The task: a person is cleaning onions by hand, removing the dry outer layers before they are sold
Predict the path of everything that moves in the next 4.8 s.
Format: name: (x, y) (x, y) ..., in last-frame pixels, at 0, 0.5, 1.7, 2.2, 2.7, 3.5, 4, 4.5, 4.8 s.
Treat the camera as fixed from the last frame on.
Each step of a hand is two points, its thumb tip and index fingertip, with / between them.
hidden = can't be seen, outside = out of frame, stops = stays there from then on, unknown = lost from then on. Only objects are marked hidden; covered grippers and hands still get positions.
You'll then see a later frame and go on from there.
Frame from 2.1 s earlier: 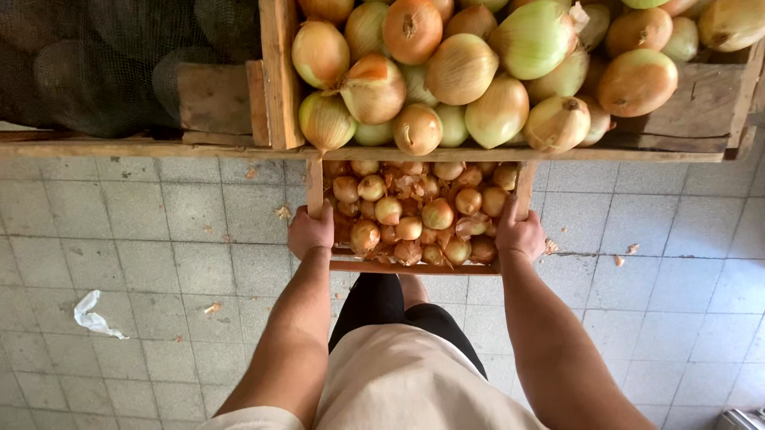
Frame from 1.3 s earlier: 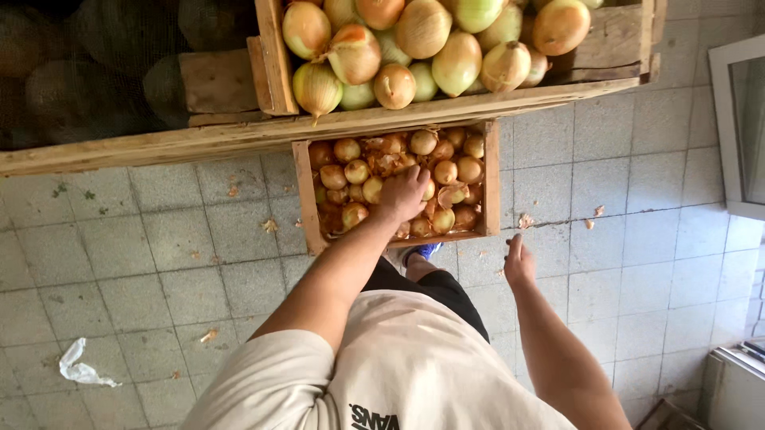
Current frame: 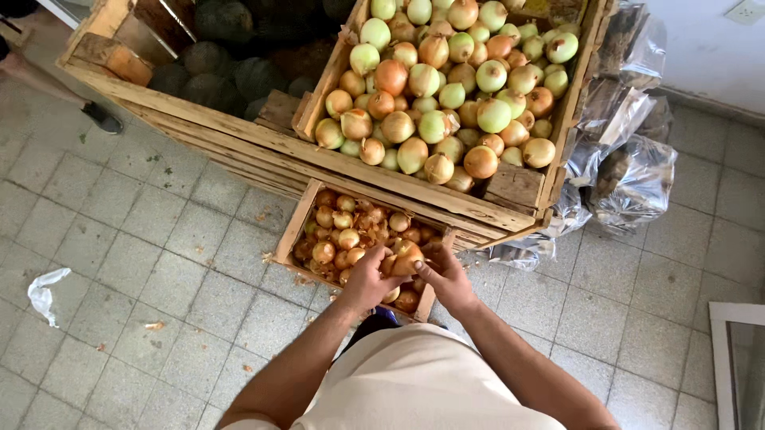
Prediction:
small golden onion: hidden hidden (400, 249) (416, 254) (389, 253) (463, 244) (539, 113) hidden hidden
left hand: (409, 277)/(394, 261) (418, 252)/(420, 245) (406, 282)/(385, 247) (417, 249)/(398, 238) (378, 239)/(384, 237) (369, 290)/(353, 263) (390, 376)/(375, 373) unknown
right hand: (417, 263)/(422, 248) (430, 226)/(397, 245) (501, 146)/(501, 143) (422, 247)/(424, 238) (391, 264)/(395, 233) (460, 225)/(454, 223) (554, 96)/(544, 89) (589, 108)/(588, 94) (493, 161)/(495, 153)

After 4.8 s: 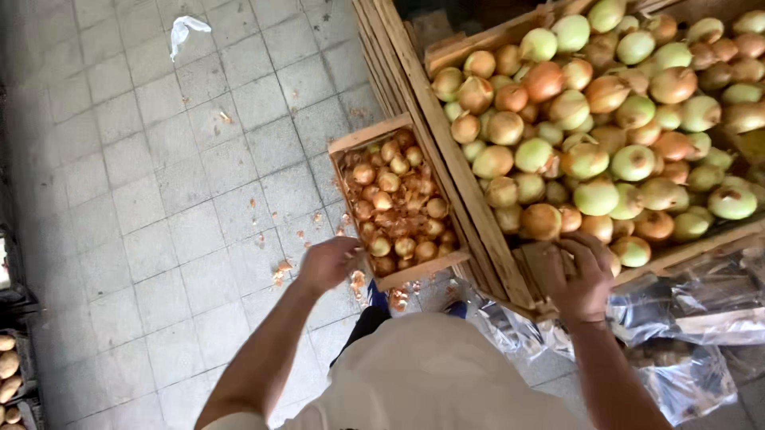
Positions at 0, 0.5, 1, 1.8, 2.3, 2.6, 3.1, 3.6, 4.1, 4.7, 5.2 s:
large yellow onion: (363, 174) (366, 174) (363, 185) (437, 247) (571, 134) (577, 162) hidden hidden hidden hidden hidden
pale yellow onion: (388, 182) (388, 182) (388, 182) (388, 182) (388, 182) (388, 182) (388, 184) (383, 179) (398, 211) (415, 223) (438, 228)
left hand: (363, 257)/(357, 249) (368, 191)/(368, 166) (367, 192)/(371, 167) (412, 226)/(420, 222) (300, 252)/(260, 243) (324, 278)/(295, 265) (396, 202)/(389, 181) (377, 167)/(392, 180) (385, 182)/(384, 187) (429, 253)/(431, 205) (424, 221)/(433, 212)
right hand: (555, 248)/(563, 243) (532, 233)/(544, 237) (554, 244)/(562, 246) (451, 223)/(436, 218) (583, 141)/(585, 107) (552, 179)/(570, 158) (510, 259)/(515, 269) (538, 258)/(524, 271) (390, 205)/(404, 198) (429, 183)/(400, 209) (426, 231)/(412, 246)

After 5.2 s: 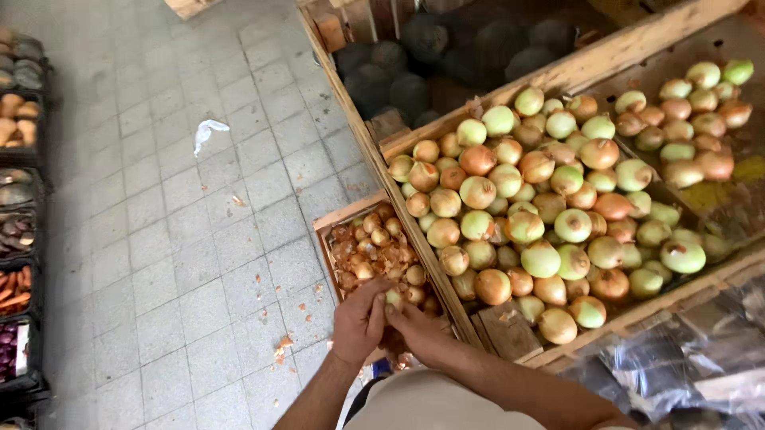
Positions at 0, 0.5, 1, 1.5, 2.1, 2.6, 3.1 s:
pale yellow onion: (393, 300) (408, 311) (415, 295) (418, 296) (395, 285) (391, 295) (405, 314)
left hand: (380, 294)/(390, 284) (404, 310)/(401, 291) (428, 336)/(409, 292) (418, 324)/(395, 301) (401, 309)/(385, 281) (390, 294)/(381, 298) (397, 313)/(391, 297)
right hand: (383, 304)/(377, 317) (412, 288)/(404, 287) (438, 267)/(408, 285) (436, 264)/(411, 277) (431, 310)/(423, 259) (427, 300)/(413, 265) (431, 293)/(417, 275)

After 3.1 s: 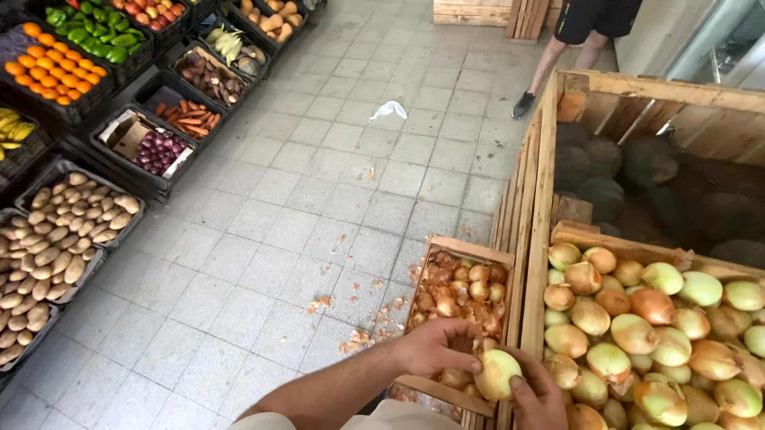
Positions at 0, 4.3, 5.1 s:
pale yellow onion: (497, 374) hidden (407, 344)
left hand: (478, 365)/(481, 348) (299, 306)/(302, 297) (392, 349)/(396, 339)
right hand: (511, 375)/(505, 349) (306, 283)/(311, 286) (415, 337)/(421, 335)

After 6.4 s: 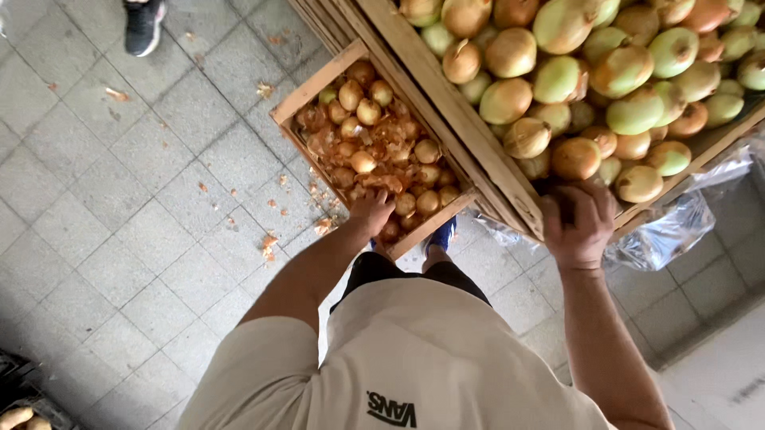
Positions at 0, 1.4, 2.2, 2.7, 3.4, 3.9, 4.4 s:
yellow-green onion: (373, 201) (415, 205) (471, 209) (536, 226) (532, 205) (556, 234) (567, 226)
left hand: (378, 219)/(388, 209) (434, 232)/(422, 174) (480, 251)/(458, 186) (541, 257)/(512, 232) (537, 297)/(506, 252) (568, 266)/(534, 227) (568, 269)/(560, 260)
right hand: (545, 197)/(560, 192) (449, 176)/(432, 188) (466, 217)/(473, 166) (537, 232)/(518, 188) (566, 198)/(526, 190) (574, 240)/(553, 187) (597, 207)/(517, 195)

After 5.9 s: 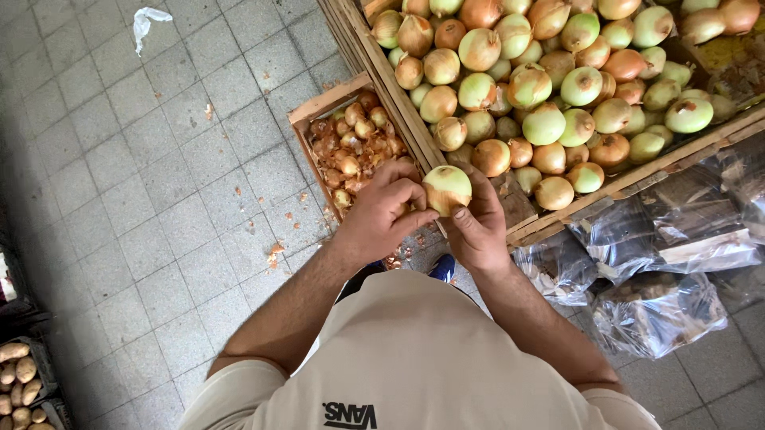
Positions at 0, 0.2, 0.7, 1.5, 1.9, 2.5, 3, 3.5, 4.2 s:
yellow-green onion: (446, 190) (444, 190) (416, 179) (411, 146) (388, 158) (509, 154) (659, 119) hidden hidden
left hand: (432, 212)/(423, 196) (432, 213)/(420, 186) (384, 182)/(386, 169) (349, 205)/(352, 197) (374, 176)/(365, 130) (423, 253)/(425, 244) (384, 253)/(375, 243) (362, 181)/(355, 164) (400, 213)/(412, 206)
right hand: (460, 206)/(464, 164) (458, 209)/(464, 166) (424, 198)/(442, 158) (434, 143)/(440, 130) (404, 165)/(422, 139) (536, 149)/(544, 142) (633, 135)/(684, 109) (438, 189)/(440, 185) (424, 177)/(428, 190)

